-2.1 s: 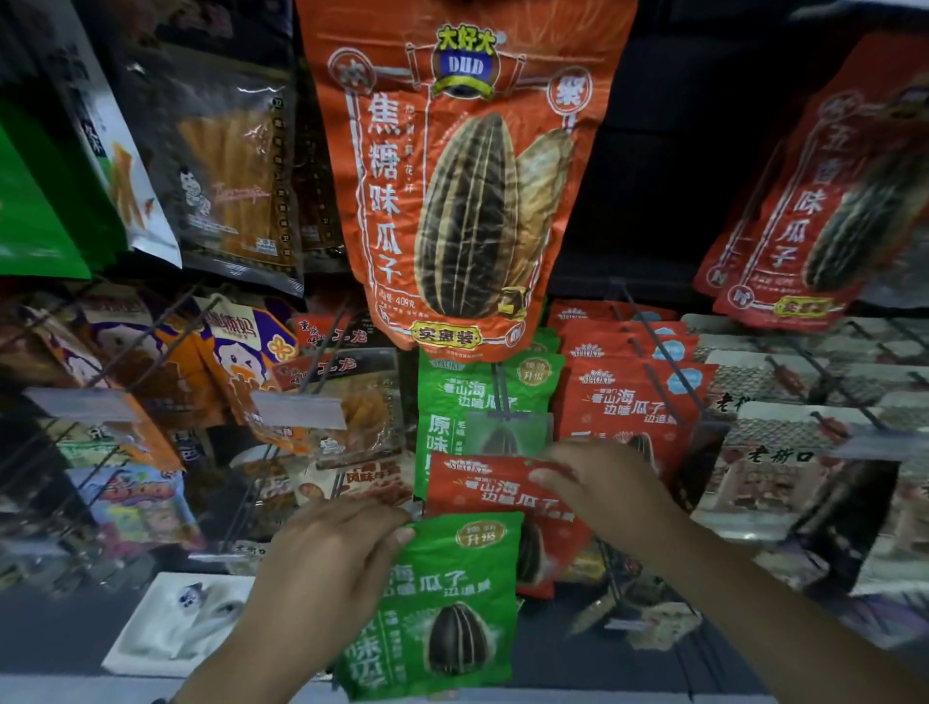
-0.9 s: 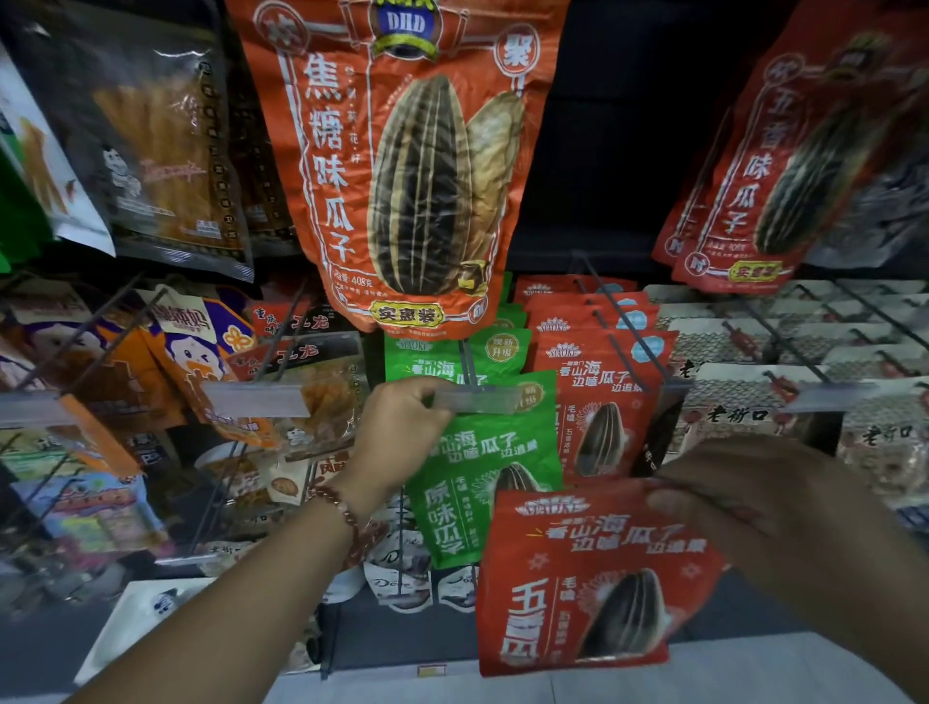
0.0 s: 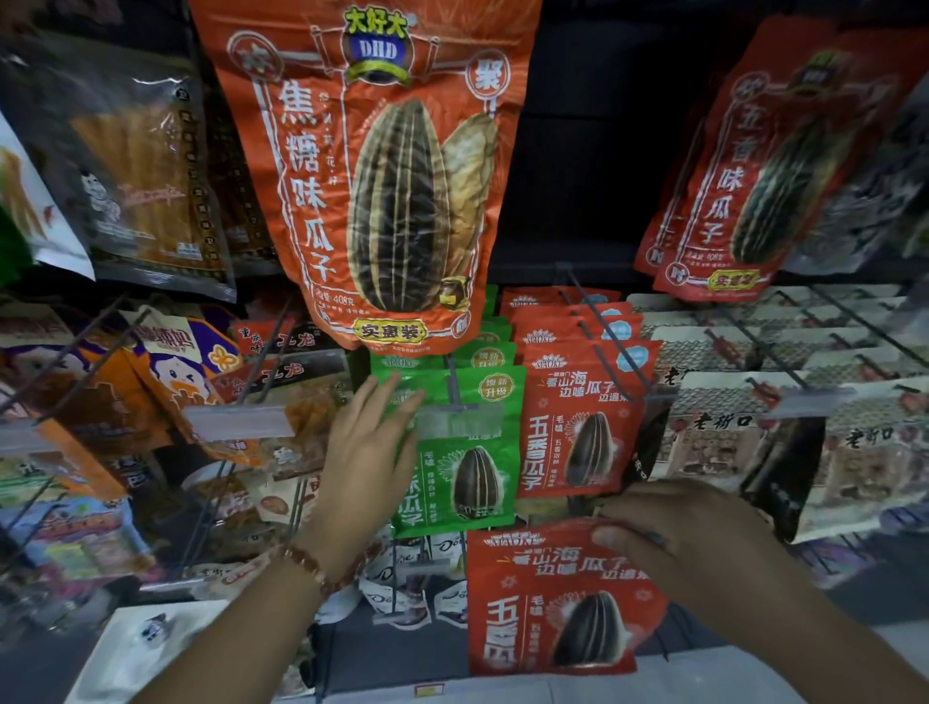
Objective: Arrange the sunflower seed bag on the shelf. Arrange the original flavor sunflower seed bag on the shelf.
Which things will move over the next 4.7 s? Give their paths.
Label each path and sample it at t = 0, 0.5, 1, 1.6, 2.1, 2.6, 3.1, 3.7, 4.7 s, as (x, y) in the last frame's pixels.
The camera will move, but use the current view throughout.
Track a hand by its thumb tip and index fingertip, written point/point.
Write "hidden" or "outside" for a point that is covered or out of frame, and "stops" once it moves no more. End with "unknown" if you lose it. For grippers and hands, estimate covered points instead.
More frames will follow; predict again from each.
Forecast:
green sunflower seed bag: (453, 453) (435, 445) (435, 445) (435, 445) (435, 445) (435, 445) (435, 445) (435, 445) hidden
red sunflower seed bag: (566, 598) (578, 556) (597, 484) (590, 475) (583, 467) stops
left hand: (407, 435)/(412, 393) (595, 487)/(578, 477) (629, 409)/(608, 430) (615, 401)/(597, 424) (606, 392)/(593, 416) (594, 483)/(588, 424) (710, 532)/(698, 447) (851, 545)/(831, 455) outside
right hand: (590, 525)/(591, 531) (611, 486)/(613, 492) (675, 415)/(679, 422) (657, 406)/(656, 408) (648, 396)/(650, 400) (665, 457)/(679, 398) (750, 544)/(773, 467) (918, 585)/(928, 508) outside

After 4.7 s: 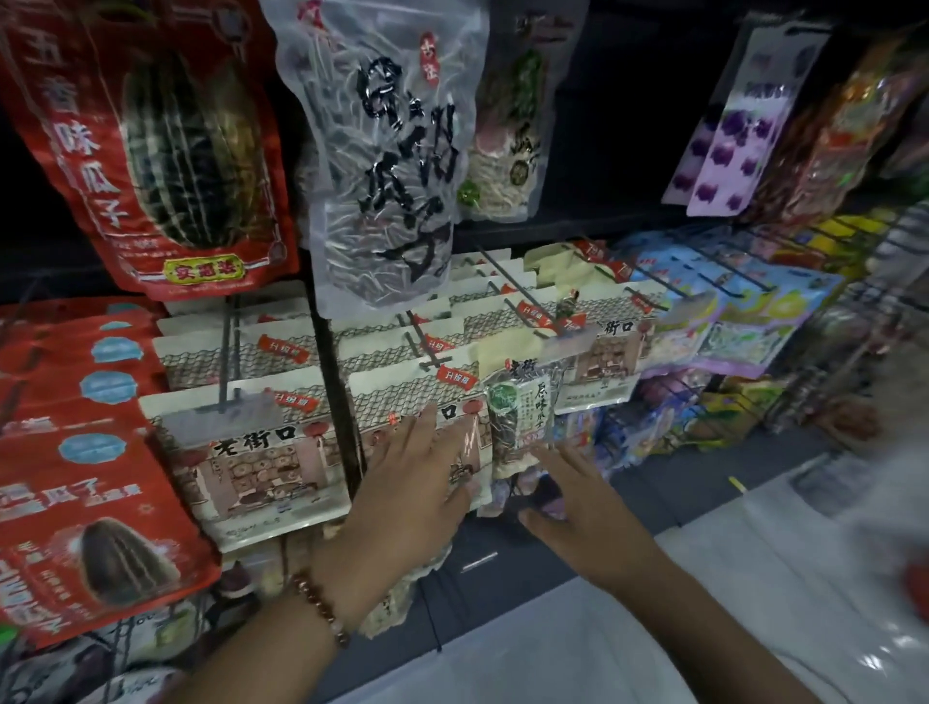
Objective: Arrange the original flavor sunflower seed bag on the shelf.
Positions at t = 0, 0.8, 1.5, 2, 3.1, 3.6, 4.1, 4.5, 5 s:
pale yellow original flavor sunflower seed bag: (520, 404) (520, 404) (538, 397) (579, 465) (642, 440) (641, 453) (651, 430) (653, 393) (657, 349)
white Laojiekou sunflower seed bag: (607, 353) (607, 353) (607, 353) (607, 353) (599, 348) (590, 360) (751, 390) (825, 398) (761, 404)
left hand: (475, 473)/(471, 400) (539, 388)/(523, 325) (518, 364)/(511, 361) (556, 419)/(556, 417) (657, 397)/(653, 410) (655, 394)/(652, 406) (668, 365)/(650, 382) (670, 326)/(644, 339) (664, 308)/(664, 306)
right hand: (517, 505)/(527, 439) (612, 381)/(609, 326) (585, 344)/(582, 341) (621, 402)/(612, 409) (680, 320)/(666, 281) (658, 316)/(641, 299) (809, 327)/(804, 335) (895, 323)/(871, 330) (841, 332)/(820, 344)

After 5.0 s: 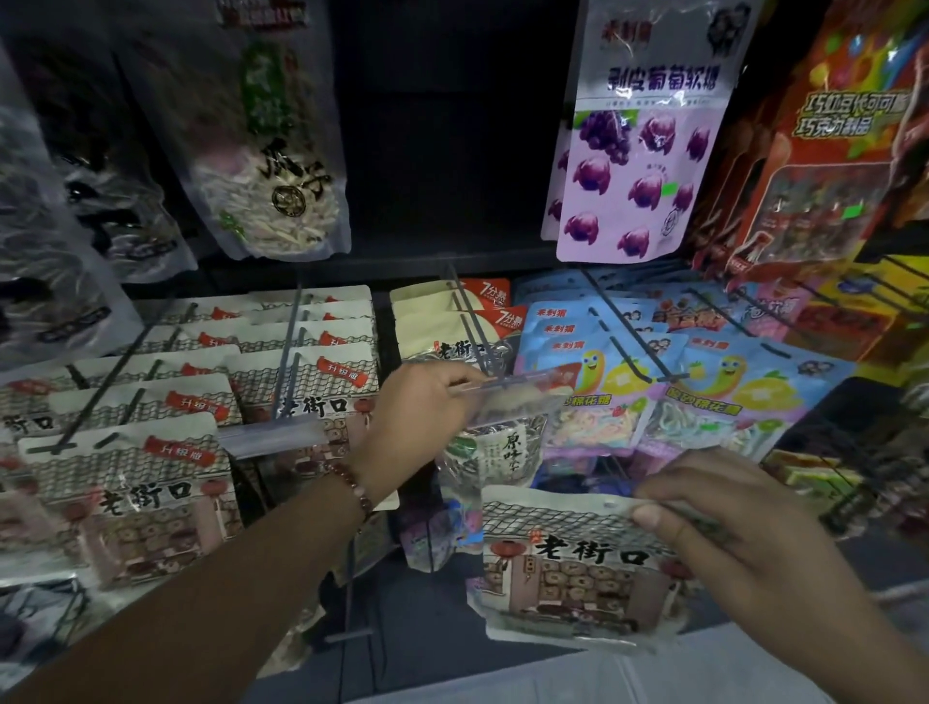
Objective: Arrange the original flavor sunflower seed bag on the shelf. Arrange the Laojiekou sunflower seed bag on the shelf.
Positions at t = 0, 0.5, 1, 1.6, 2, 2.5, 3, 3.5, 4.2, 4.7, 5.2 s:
white Laojiekou sunflower seed bag: (581, 569) (578, 573) (546, 579) (548, 591) (523, 591) (487, 582) (406, 580) (321, 608) (324, 528) (316, 489) (319, 488)
left hand: (488, 391)/(491, 388) (479, 395)/(486, 385) (499, 400)/(494, 404) (477, 395)/(493, 386) (456, 382)/(464, 369) (400, 486)/(411, 456) (320, 534)/(324, 546) (228, 559)/(238, 558) (259, 465)/(268, 465) (254, 421)/(266, 417) (250, 423)/(257, 415)
right hand: (641, 505)/(625, 511) (625, 509)/(615, 511) (582, 512)/(576, 521) (580, 524)/(574, 528) (552, 523)/(550, 532) (501, 525)/(501, 528) (403, 520)/(405, 530) (309, 541)/(297, 556) (312, 455)/(318, 453) (322, 417)/(294, 401) (307, 409)/(300, 401)

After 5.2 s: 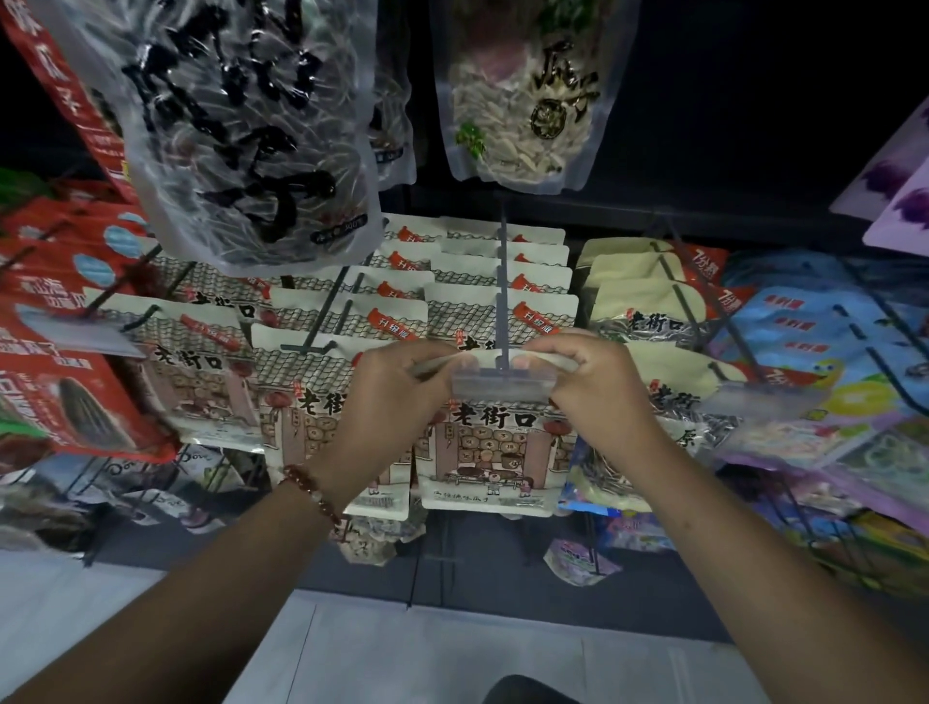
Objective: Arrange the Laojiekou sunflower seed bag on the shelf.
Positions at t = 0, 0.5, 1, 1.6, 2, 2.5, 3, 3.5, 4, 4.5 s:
white Laojiekou sunflower seed bag: (331, 418) (331, 418) (331, 418) (331, 419) (308, 447) (212, 524) (129, 524) (30, 492) (1, 484) (18, 482)
white Laojiekou sunflower seed bag: (189, 373) (189, 373) (189, 373) (189, 373) (189, 373) (189, 373) (189, 373) (189, 373) (189, 377) (112, 483)
left hand: (465, 361)/(472, 355) (440, 367)/(446, 322) (365, 475)/(350, 399) (271, 394)/(275, 339) (246, 418)/(240, 436) (153, 489)/(157, 477) (72, 478)/(74, 488) outside outside outside
right hand: (518, 359)/(512, 349) (546, 377)/(531, 311) (518, 483)/(509, 411) (344, 373)/(363, 318) (311, 392)/(326, 394) (169, 472)/(197, 472) (80, 488)/(83, 493) (167, 308)/(170, 272) (177, 355)/(164, 334) (76, 430)/(84, 442)

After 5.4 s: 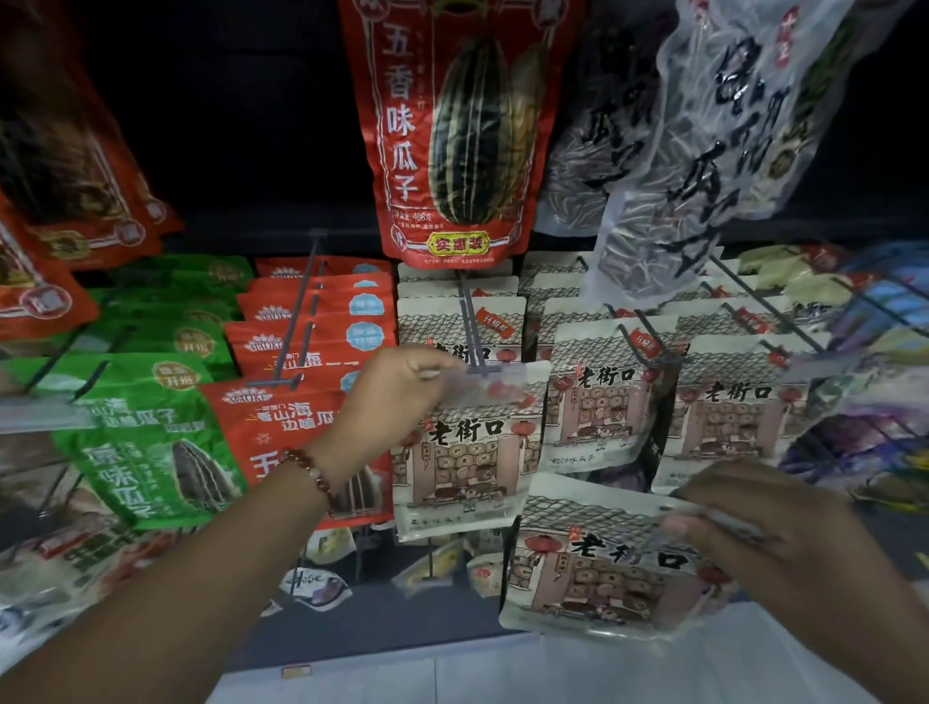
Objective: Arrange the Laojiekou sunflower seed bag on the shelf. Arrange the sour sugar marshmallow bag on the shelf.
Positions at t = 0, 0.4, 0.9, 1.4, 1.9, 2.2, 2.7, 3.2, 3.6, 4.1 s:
white Laojiekou sunflower seed bag: (467, 450) (475, 437) (478, 433) (450, 431) (450, 431) (450, 431) (450, 431) (450, 431) (450, 431) hidden
white Laojiekou sunflower seed bag: (617, 559) (614, 559) (615, 544) (628, 519) (621, 440) (608, 440) stops
left hand: (464, 375)/(473, 373) (457, 385)/(474, 374) (437, 406)/(447, 367) (624, 481)/(621, 416) (646, 369)/(638, 381) (630, 366)/(623, 373) (626, 433)/(619, 364) (755, 510)/(743, 424) outside outside
right hand: (672, 518)/(664, 516) (674, 519)/(666, 516) (661, 506)/(673, 521) (658, 465)/(674, 486) (673, 366)/(678, 377) (660, 367)/(661, 374) (649, 427)/(674, 360) (819, 542)/(859, 468) outside outside

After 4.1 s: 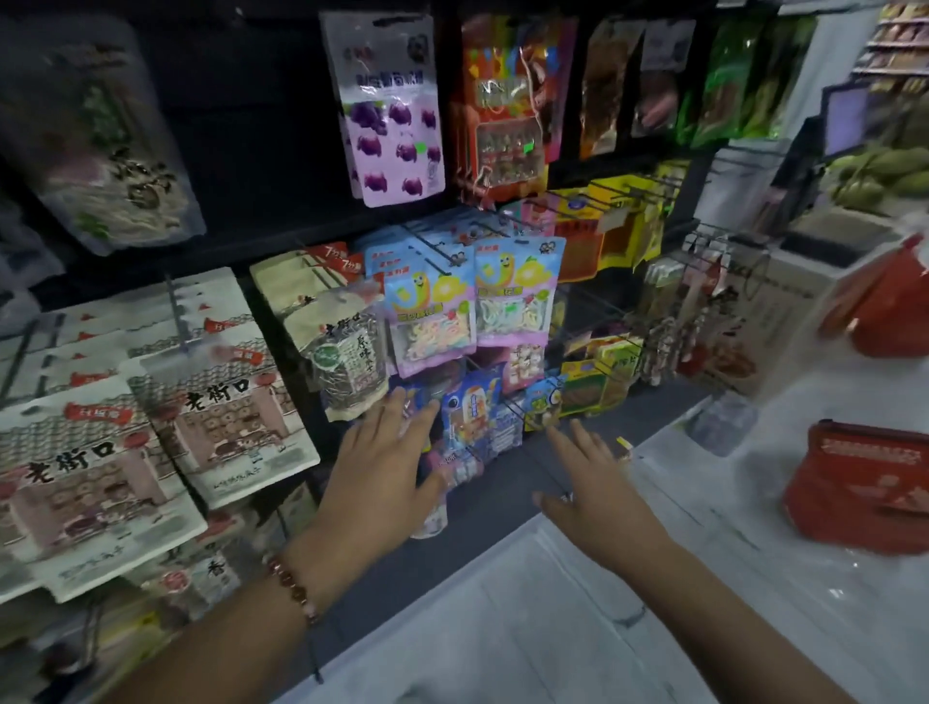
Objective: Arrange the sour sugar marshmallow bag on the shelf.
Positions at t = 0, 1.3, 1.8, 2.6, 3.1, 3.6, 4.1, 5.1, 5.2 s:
blue and pink marshmallow bag: (515, 290) (519, 275) (549, 294) (480, 310) (468, 312) (470, 305) (476, 295) (468, 278) (450, 282)
left hand: (448, 462)/(432, 391) (504, 320)/(493, 284) (514, 283)/(472, 277) (434, 300)/(432, 293) (424, 301)/(422, 301) (430, 284)/(403, 267) (443, 272)/(445, 270) (450, 315)/(435, 279) (448, 339)/(435, 296)
right hand: (531, 486)/(547, 417) (532, 271)/(533, 273) (560, 283)/(545, 289) (481, 292)/(473, 296) (469, 295)/(463, 299) (474, 298)/(469, 304) (481, 287)/(472, 300) (482, 297)/(480, 299) (492, 313)/(493, 307)

